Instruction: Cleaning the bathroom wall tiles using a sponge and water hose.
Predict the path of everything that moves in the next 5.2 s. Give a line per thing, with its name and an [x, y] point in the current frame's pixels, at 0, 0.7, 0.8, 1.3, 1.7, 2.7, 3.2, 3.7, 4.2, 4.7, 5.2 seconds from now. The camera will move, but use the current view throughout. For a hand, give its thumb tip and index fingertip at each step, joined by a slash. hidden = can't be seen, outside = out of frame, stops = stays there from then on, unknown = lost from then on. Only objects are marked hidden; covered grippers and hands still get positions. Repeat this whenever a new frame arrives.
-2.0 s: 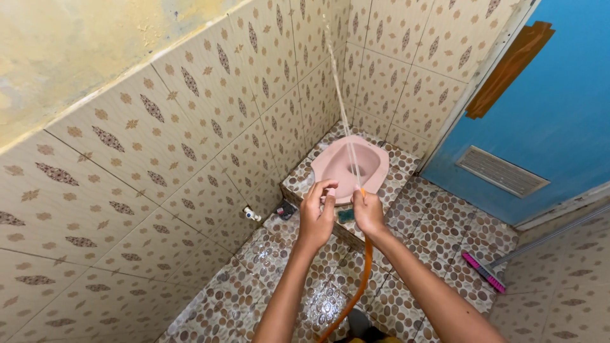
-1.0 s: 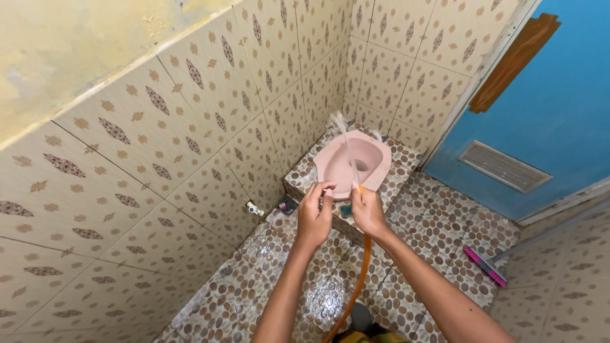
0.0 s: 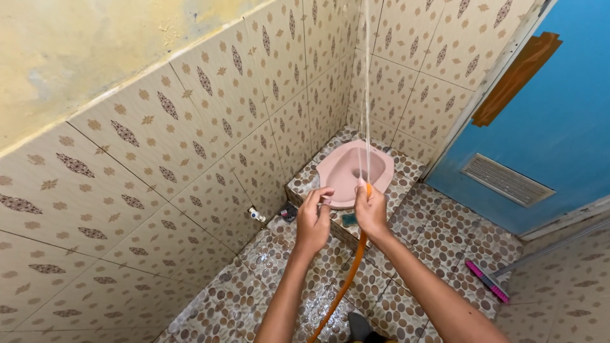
orange water hose: [351, 276] [359, 278] [357, 279] [353, 280] [345, 286] outside outside outside outside outside outside
left hand: [326, 201]/[332, 189] [323, 202]/[328, 190] [323, 202]/[328, 191] [314, 205]/[319, 193] [291, 216]/[293, 206] [234, 289]/[231, 276] outside outside outside outside [171, 333]/[210, 286]
right hand: [360, 183]/[353, 196] [361, 184]/[355, 197] [363, 182]/[357, 196] [351, 185]/[348, 199] [320, 194]/[322, 208] [261, 248]/[273, 261] [225, 297]/[244, 306] outside outside outside [169, 301]/[173, 314]

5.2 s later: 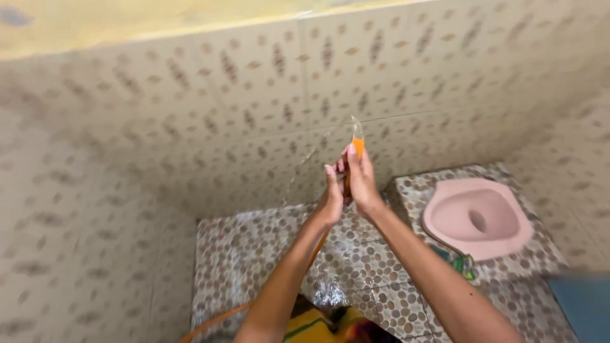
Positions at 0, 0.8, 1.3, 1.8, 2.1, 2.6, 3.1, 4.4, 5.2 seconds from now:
orange water hose: [315, 252] [347, 286] [350, 300] [346, 284] [354, 289] [351, 287] [353, 287] [357, 312] [354, 309]
left hand: [327, 167]/[361, 168] [389, 177]/[410, 189] [413, 204]/[431, 218] [416, 205]/[432, 220] [413, 228]/[432, 229] [408, 263]/[413, 266] [427, 272]/[444, 267] [411, 223]/[427, 217] [403, 221]/[421, 219]
right hand: [352, 145]/[344, 156] [470, 220]/[445, 232] [472, 247]/[441, 258] [455, 245]/[428, 258] [457, 250]/[429, 259] [453, 230]/[436, 229] [494, 256]/[469, 252] [489, 287]/[464, 284] [460, 263]/[441, 263]

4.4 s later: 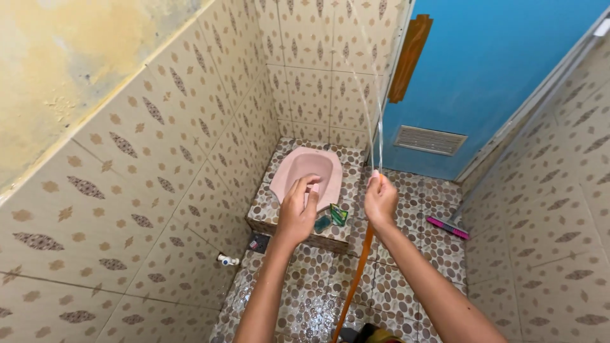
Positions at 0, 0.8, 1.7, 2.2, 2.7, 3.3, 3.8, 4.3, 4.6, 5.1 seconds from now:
orange water hose: [358, 274] [355, 278] [364, 287] [362, 289] [360, 292] [335, 295] [298, 320] outside outside outside
left hand: [316, 190]/[317, 177] [311, 195]/[316, 182] [315, 198]/[319, 188] [319, 199]/[320, 185] [316, 199]/[318, 185] [296, 198]/[302, 191] [226, 240]/[252, 243] [198, 314]/[229, 315] [189, 337]/[196, 321] outside
right hand: [374, 172]/[366, 186] [352, 181]/[347, 193] [370, 192]/[367, 203] [370, 192]/[368, 204] [350, 199]/[344, 211] [317, 215]/[315, 229] [255, 256]/[261, 271] [167, 274]/[174, 292] [193, 337]/outside outside

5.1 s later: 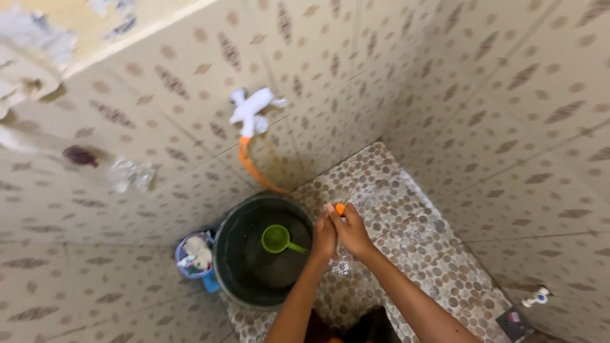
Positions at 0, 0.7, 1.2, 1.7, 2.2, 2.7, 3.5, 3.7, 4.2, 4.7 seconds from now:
orange water hose: [272, 187] [323, 238] [341, 207] outside stops
white two-way faucet handle: [277, 102] [277, 102] [277, 102] [277, 102] [502, 115] [490, 109] [266, 74] [266, 74] hidden hidden
left hand: [327, 211]/[341, 213] [307, 163]/[305, 164] [345, 160]/[347, 156] [369, 144]/[365, 123] [444, 146]/[455, 132] [442, 138]/[444, 132] [379, 163]/[387, 130] [405, 207]/[422, 178] [457, 329]/[486, 310] outside
right hand: [329, 210]/[330, 212] [336, 123]/[347, 111] [346, 148]/[343, 154] [372, 117]/[381, 107] [484, 120]/[498, 107] [470, 113]/[471, 116] [413, 191]/[445, 178] [426, 248]/[470, 248] outside outside

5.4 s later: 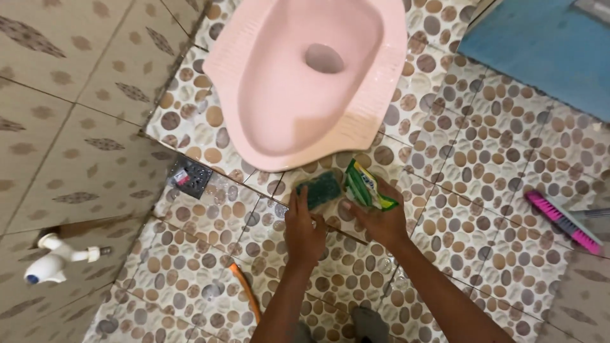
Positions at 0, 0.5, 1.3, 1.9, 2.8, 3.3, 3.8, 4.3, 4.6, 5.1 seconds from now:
green and yellow sponge: [318, 190] [330, 183] [333, 191] [332, 188] [327, 189] [345, 202] hidden hidden outside [96, 337]
green dish soap pouch: [366, 188] [398, 181] [376, 199] [373, 203] [385, 175] [371, 216] stops
left hand: [320, 216]/[307, 189] [342, 203]/[312, 177] [347, 208]/[327, 175] [351, 204]/[328, 172] [343, 210]/[313, 178] [355, 223]/[326, 186] unknown
right hand: [348, 204]/[358, 185] [401, 185]/[399, 180] [372, 193]/[374, 191] [371, 197]/[369, 197] [399, 184]/[404, 176] [400, 193]/[406, 165] unknown

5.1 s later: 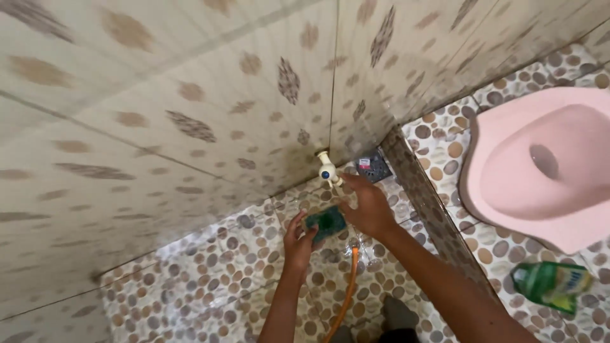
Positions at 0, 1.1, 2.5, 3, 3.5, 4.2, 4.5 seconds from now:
green and yellow sponge: [325, 223] [329, 187] outside outside hidden outside hidden
small cream tap with blue cap: [328, 171] [316, 159] [339, 190] [339, 190] [339, 190] hidden hidden
left hand: [314, 224]/[305, 209] [328, 188]/[321, 177] [582, 328]/[566, 311] outside outside unknown
right hand: [339, 202]/[341, 171] [323, 170]/[328, 166] outside outside unknown

